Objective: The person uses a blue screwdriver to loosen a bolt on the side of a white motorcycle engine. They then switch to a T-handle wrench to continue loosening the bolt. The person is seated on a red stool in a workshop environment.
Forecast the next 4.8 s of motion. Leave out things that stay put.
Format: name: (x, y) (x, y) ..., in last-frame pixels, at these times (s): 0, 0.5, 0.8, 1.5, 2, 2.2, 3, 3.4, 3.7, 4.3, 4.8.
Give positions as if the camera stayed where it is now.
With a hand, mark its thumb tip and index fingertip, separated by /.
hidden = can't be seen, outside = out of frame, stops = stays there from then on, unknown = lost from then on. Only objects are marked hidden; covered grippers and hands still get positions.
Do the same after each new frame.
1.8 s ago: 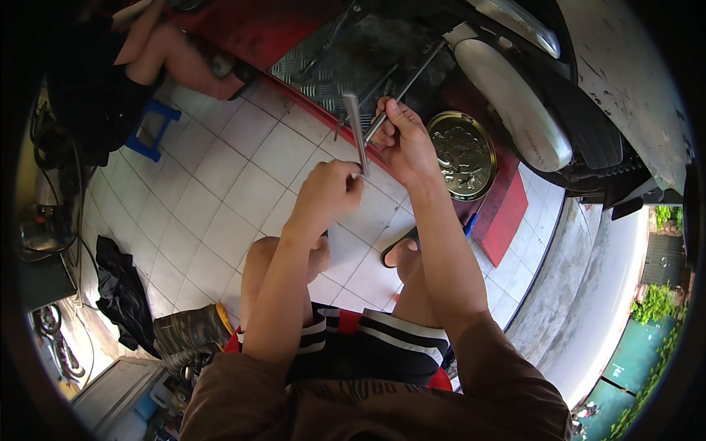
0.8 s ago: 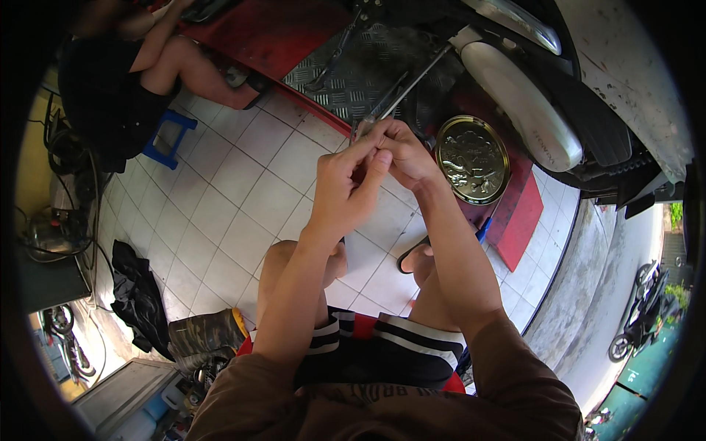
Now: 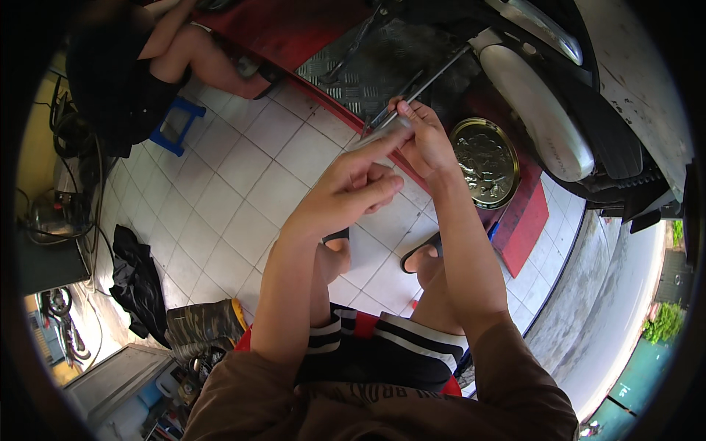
metal T-handle wrench: (410, 100) (402, 109) (395, 109) (401, 101) (395, 102) (390, 104) (392, 105) (390, 98) (392, 109) (402, 116) (403, 120)
left hand: (393, 173)/(399, 138) (371, 162)/(374, 150) (376, 150)/(377, 120) (352, 123)/(393, 148) (317, 113)/(392, 138) (332, 124)/(363, 132) (364, 136)/(349, 127) (352, 131)/(363, 132) (372, 182)/(384, 159) (370, 163)/(372, 128) (401, 179)/(411, 174)
right hand: (401, 99)/(389, 108) (414, 91)/(402, 97) (414, 88)/(405, 93) (384, 113)/(376, 117) (393, 98)/(384, 107) (394, 95)/(384, 104) (394, 101)/(385, 106) (376, 104)/(369, 111) (394, 95)/(385, 111) (423, 87)/(407, 101) (427, 85)/(414, 99)

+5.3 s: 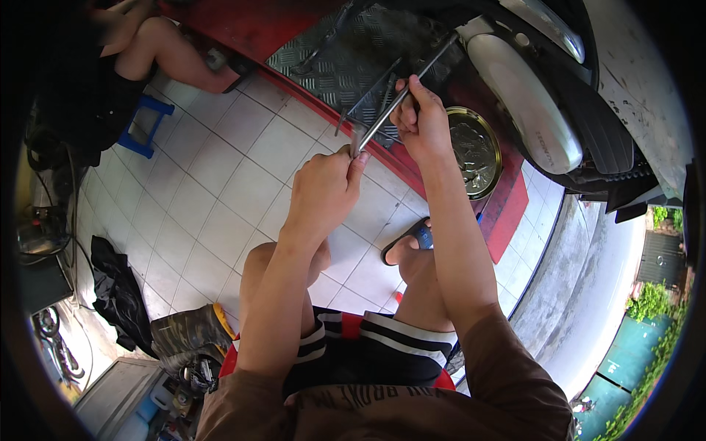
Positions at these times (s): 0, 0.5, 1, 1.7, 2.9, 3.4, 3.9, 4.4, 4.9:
metal T-handle wrench: (385, 115) (382, 108) (384, 106) (383, 115) (446, 222) (438, 220) (445, 181) (443, 160) (437, 144)
left hand: (362, 159)/(351, 168) (360, 146)/(376, 170) (355, 142)/(373, 165) (352, 149)/(362, 166) (437, 277)/(416, 257) (432, 279)/(406, 261) (425, 241)/(413, 221) (433, 201)/(421, 186) (421, 182)/(414, 171)
right hand: (416, 76)/(402, 88) (431, 64)/(424, 54) (457, 38)/(448, 35) (466, 54)/(462, 59) (480, 150)/(475, 154) (451, 173)/(452, 178) (474, 119)/(469, 106) (468, 109)/(465, 97) (466, 108)/(460, 93)

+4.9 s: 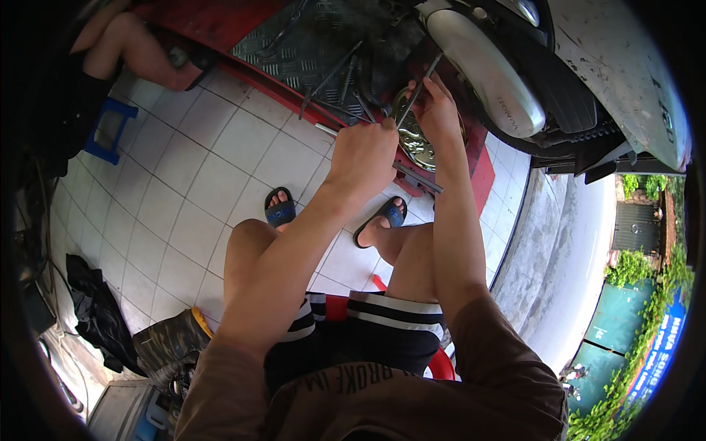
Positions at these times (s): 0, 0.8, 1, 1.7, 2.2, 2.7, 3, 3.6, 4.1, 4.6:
metal T-handle wrench: (402, 115) (393, 105) (394, 118) (382, 101) (399, 102) (392, 102) (408, 103) (404, 106) (411, 106) (404, 111)
left hand: (389, 150)/(382, 140) (383, 96)/(400, 119) (350, 93)/(341, 100) (374, 154)/(370, 149) (357, 113)/(361, 116) (390, 165)/(384, 142) (400, 180)/(397, 147) (400, 175)/(390, 147) (399, 174)/(375, 121) (389, 153)/(375, 118)
right hand: (428, 80)/(422, 67) (403, 104)/(389, 111) (396, 108)/(384, 114) (387, 83)/(378, 94) (363, 120)/(357, 127) (382, 98)/(367, 108) (404, 92)/(390, 105) (404, 86)/(394, 100) (416, 82)/(404, 94) (414, 84)/(405, 91)

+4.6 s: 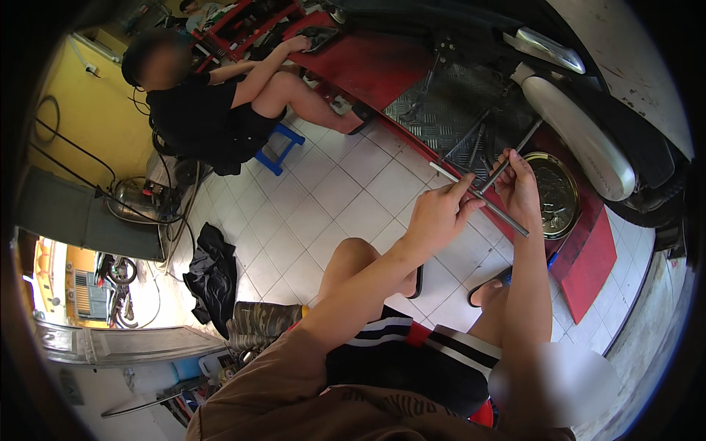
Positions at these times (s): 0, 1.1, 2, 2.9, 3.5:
left hand: (481, 202)/(472, 174) (471, 195)/(474, 198) (466, 191)/(472, 189) (479, 213)/(482, 212) (470, 202)/(473, 176)
right hand: (511, 148)/(504, 155) (495, 155)/(486, 166) (512, 149)/(503, 157) (486, 175)/(481, 179) (493, 160)/(483, 164)

